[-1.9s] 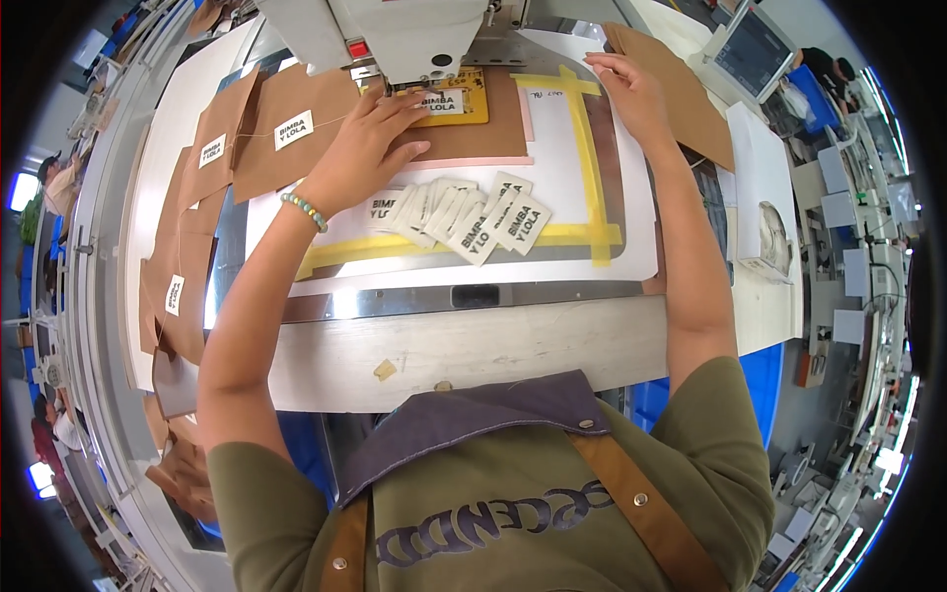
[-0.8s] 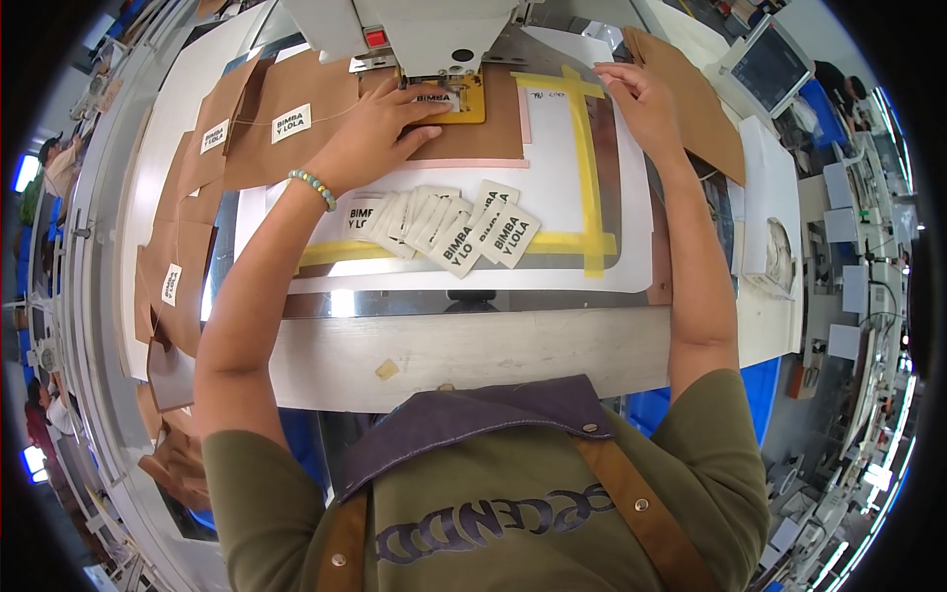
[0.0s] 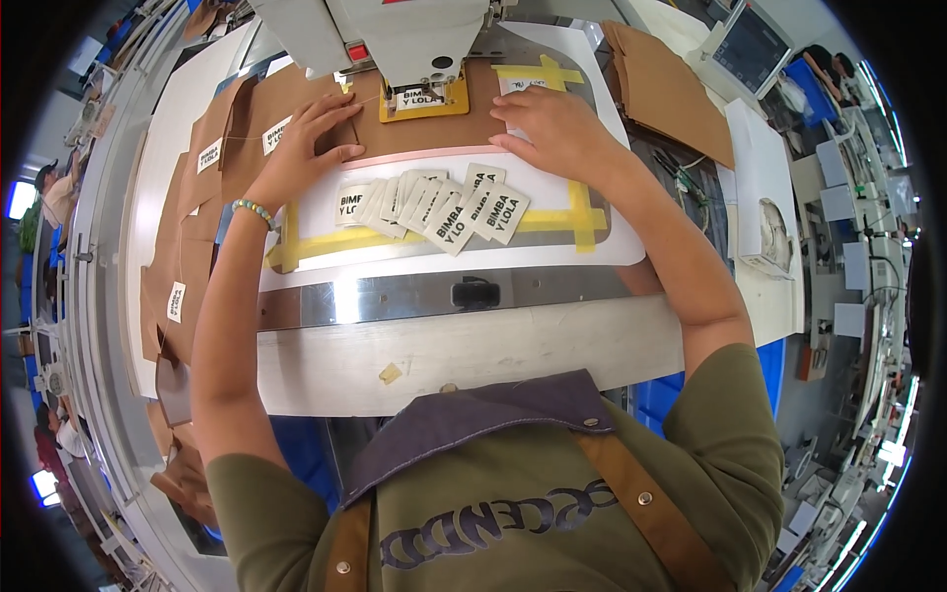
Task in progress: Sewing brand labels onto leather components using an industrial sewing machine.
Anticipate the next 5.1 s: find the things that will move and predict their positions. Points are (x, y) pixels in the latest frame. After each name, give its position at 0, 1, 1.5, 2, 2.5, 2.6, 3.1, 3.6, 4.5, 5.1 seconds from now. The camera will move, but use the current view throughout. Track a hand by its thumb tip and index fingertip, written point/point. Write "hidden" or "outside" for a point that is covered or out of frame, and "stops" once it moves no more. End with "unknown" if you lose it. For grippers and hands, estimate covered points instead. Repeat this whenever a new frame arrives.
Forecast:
brown leather panel with label: (426, 124) (373, 149) (272, 155) (275, 148) (274, 149) (273, 143) (260, 149) (264, 152) (262, 162) (262, 162)
brown leather panel with label: (281, 127) (261, 175) hidden hidden hidden hidden hidden hidden hidden hidden
brown leather panel: hidden hidden hidden hidden hidden hidden (666, 84) (666, 82) (671, 71) (583, 101)
white Bimba y Lola label: hidden (346, 240) (244, 264) stops
left hand: (354, 151)/(356, 108) (328, 215)/(318, 209) (224, 223)/(216, 222) (263, 188)/(257, 170) (277, 181)/(277, 158) (296, 172)/(298, 144) (285, 183)/(278, 148) (295, 165)/(286, 141) (499, 206)/(519, 171) (524, 173)/(537, 159)
right hand: (497, 141)/(499, 114) (543, 129)/(539, 123) (496, 103)/(496, 102) (487, 101)/(490, 98) (698, 185)/(683, 159) (676, 163)/(674, 124) (671, 137)/(670, 111) (680, 123)/(675, 115) (694, 68)/(687, 55) (583, 171)/(568, 153)

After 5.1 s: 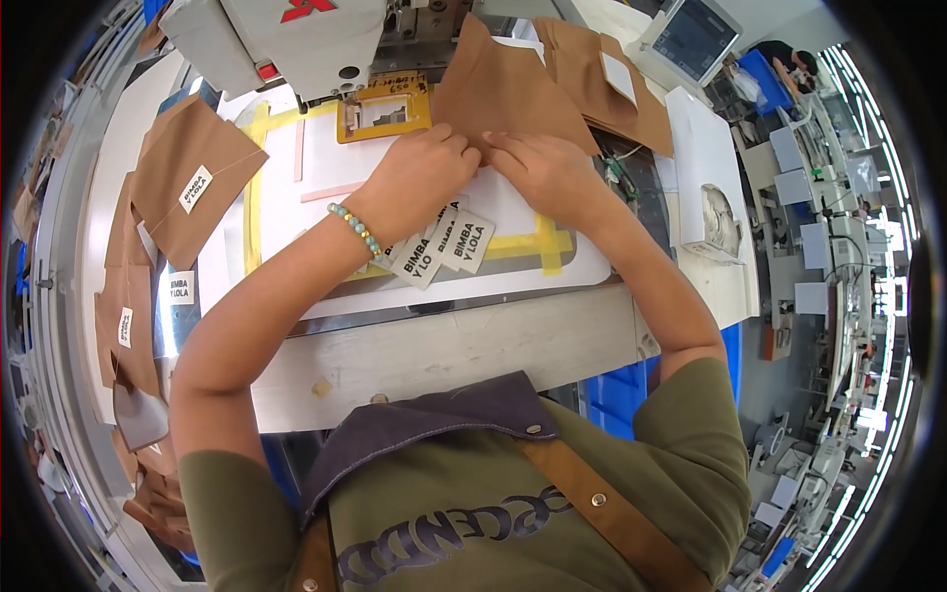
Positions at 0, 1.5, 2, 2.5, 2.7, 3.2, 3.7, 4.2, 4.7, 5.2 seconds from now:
brown leather panel: (506, 98) (389, 145) (382, 147) (379, 148) (379, 148) (379, 147) (381, 148) (382, 156) (383, 152) (382, 145)
left hand: (447, 176)/(460, 161) (314, 217)/(317, 174) (306, 216)/(310, 177) (314, 222)/(316, 171) (316, 224)/(315, 172) (322, 229)/(320, 179) (309, 225)/(311, 181) (303, 223)/(304, 174) (333, 232)/(326, 166) (332, 231)/(329, 175)
right hand: (509, 170)/(492, 153) (481, 189)/(466, 145) (486, 185)/(469, 140) (484, 201)/(464, 158) (482, 205)/(461, 160) (482, 206)/(461, 159) (482, 202)/(460, 159) (489, 218)/(479, 162) (475, 204)/(463, 157) (474, 207)/(459, 150)

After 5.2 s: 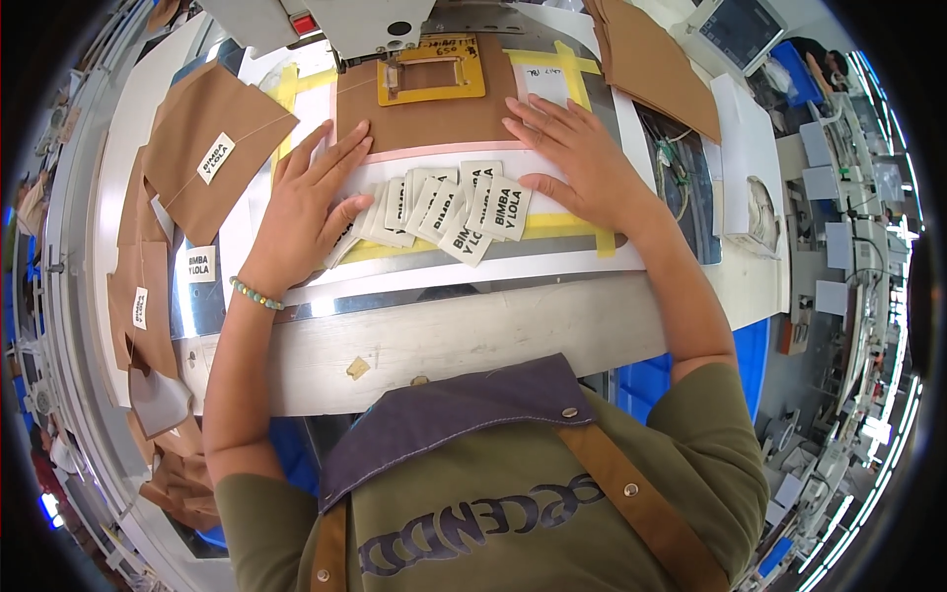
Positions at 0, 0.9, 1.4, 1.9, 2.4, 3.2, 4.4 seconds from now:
pile of white brand labels: (435, 209) (435, 209) (435, 209) (435, 209) (435, 209) (435, 209) (420, 221)
right hand: (524, 180)/(508, 119) (513, 167)/(497, 105) (516, 169)/(500, 105) (521, 164)/(500, 107) (522, 162)/(500, 114) (759, 579)/outside (460, 219)/(442, 204)

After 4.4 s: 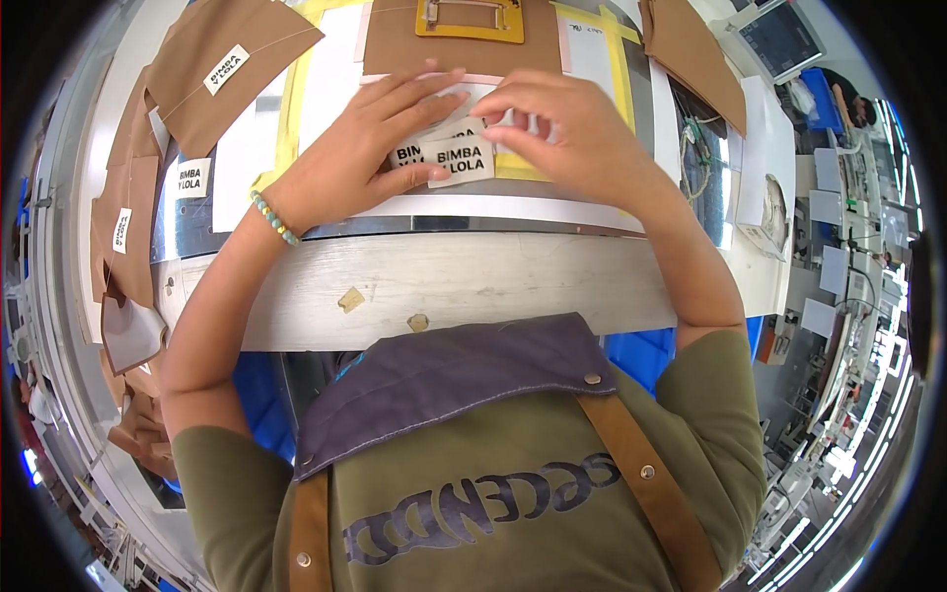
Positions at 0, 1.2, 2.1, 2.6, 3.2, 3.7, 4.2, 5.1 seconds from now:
brown leather panel: (463, 44) (463, 44) (470, 43) (465, 45) (457, 45) (453, 46) (453, 33) (469, 25)
white Bimba y Lola label: (496, 121) (501, 22) (468, 15) (468, 16) (457, 15) (460, 15) (456, 6) outside
pile of white brand labels: (441, 145) (445, 111) stops
left hand: (437, 173)/(465, 95) (420, 367)/(468, 258) (437, 72)/(446, 20) (431, 51)/(441, 18) (407, 40)/(420, 14) (390, 51)/(402, 21) (377, 49)/(384, 29) (378, 54)/(391, 13)
right hand: (487, 147)/(470, 129) (527, 6)/(520, 1) (478, 5)/(480, 3) (499, 64)/(494, 32) (466, 55)/(453, 31) (461, 52)/(451, 24) (460, 41)/(455, 17) outside

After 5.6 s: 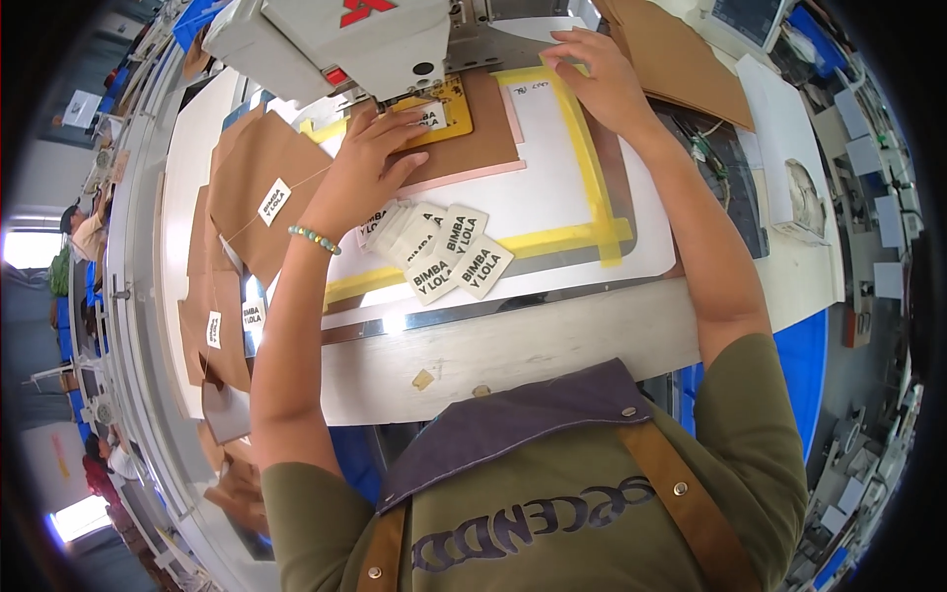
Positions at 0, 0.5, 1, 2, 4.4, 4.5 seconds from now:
brown leather panel: (444, 142) (441, 145) (437, 137) (424, 132) (293, 160) (293, 160)
brown leather panel: hidden hidden hidden (662, 56) (597, 82) (582, 87)
white Bimba y Lola label: (425, 117) (422, 119) (420, 112) (284, 168) stops
left hand: (416, 158)/(421, 126) (419, 155)/(431, 127) (413, 150)/(429, 119) (362, 168)/(363, 130) (496, 197)/(510, 156) (505, 188)/(518, 150)
right hand: (553, 64)/(546, 55) (546, 69)/(537, 58) (544, 72)/(536, 61) (506, 140)/(498, 114) (572, 137)/(559, 127) (561, 149)/(547, 141)

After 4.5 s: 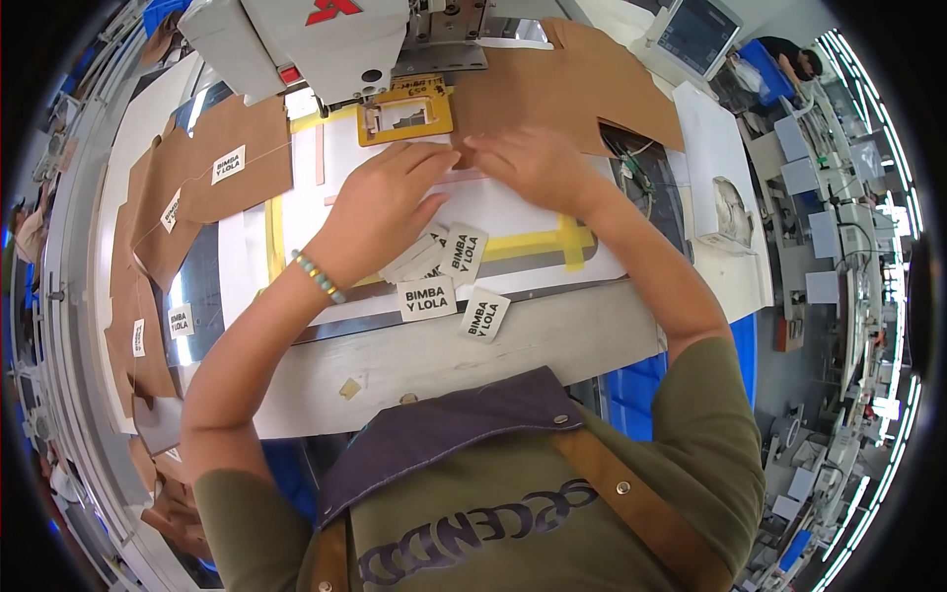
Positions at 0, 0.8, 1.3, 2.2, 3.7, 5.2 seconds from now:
brown leather panel: (521, 104) (398, 142) (401, 147) (402, 152) (414, 151) (401, 151)
white Bimba y Lola label: (482, 315) (482, 315) (482, 315) (482, 315) (419, 124) (398, 123)
left hand: (438, 196)/(454, 160) (318, 197)/(334, 159) (335, 223)/(339, 186) (335, 227)/(341, 186) (355, 176)/(356, 155) (374, 166)/(384, 130)
right hand: (494, 163)/(481, 154) (488, 183)/(478, 139) (495, 202)/(474, 155) (495, 198)/(476, 164) (423, 112)/(423, 105) (412, 152)/(410, 130)

